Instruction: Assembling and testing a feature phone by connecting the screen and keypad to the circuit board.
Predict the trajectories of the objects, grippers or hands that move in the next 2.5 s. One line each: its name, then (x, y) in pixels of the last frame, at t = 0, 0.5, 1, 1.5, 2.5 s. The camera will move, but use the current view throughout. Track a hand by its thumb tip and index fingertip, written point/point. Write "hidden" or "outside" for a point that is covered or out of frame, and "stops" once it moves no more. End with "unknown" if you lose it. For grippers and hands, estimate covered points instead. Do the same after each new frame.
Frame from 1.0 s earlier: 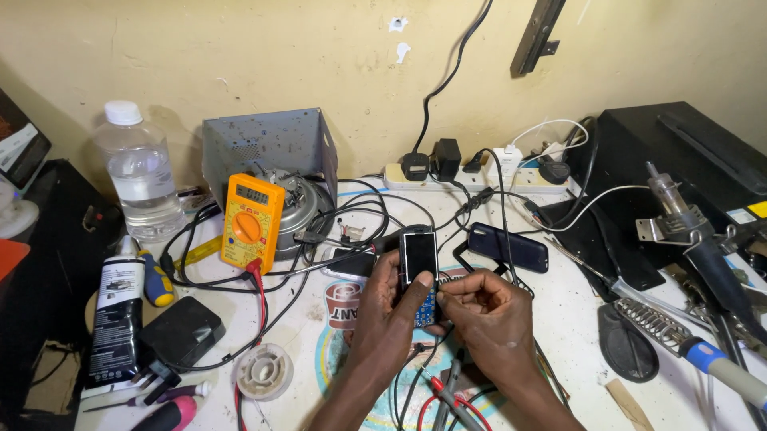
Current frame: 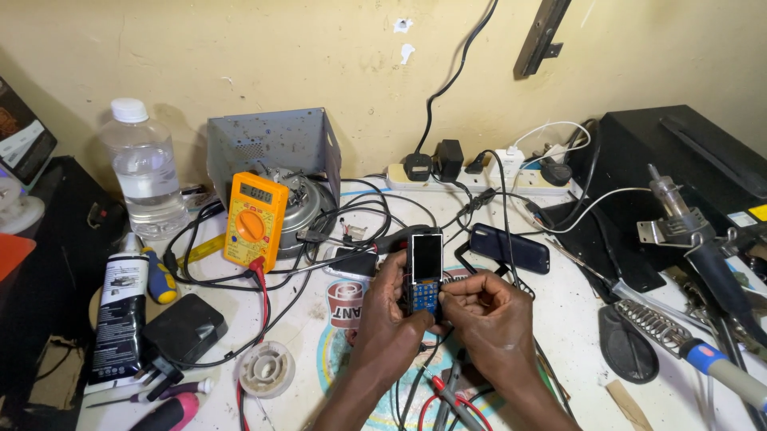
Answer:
left hand: (430, 312)/(429, 255) (436, 300)/(419, 251) (430, 309)/(414, 248) (428, 310)/(423, 250) (431, 311)/(417, 249)

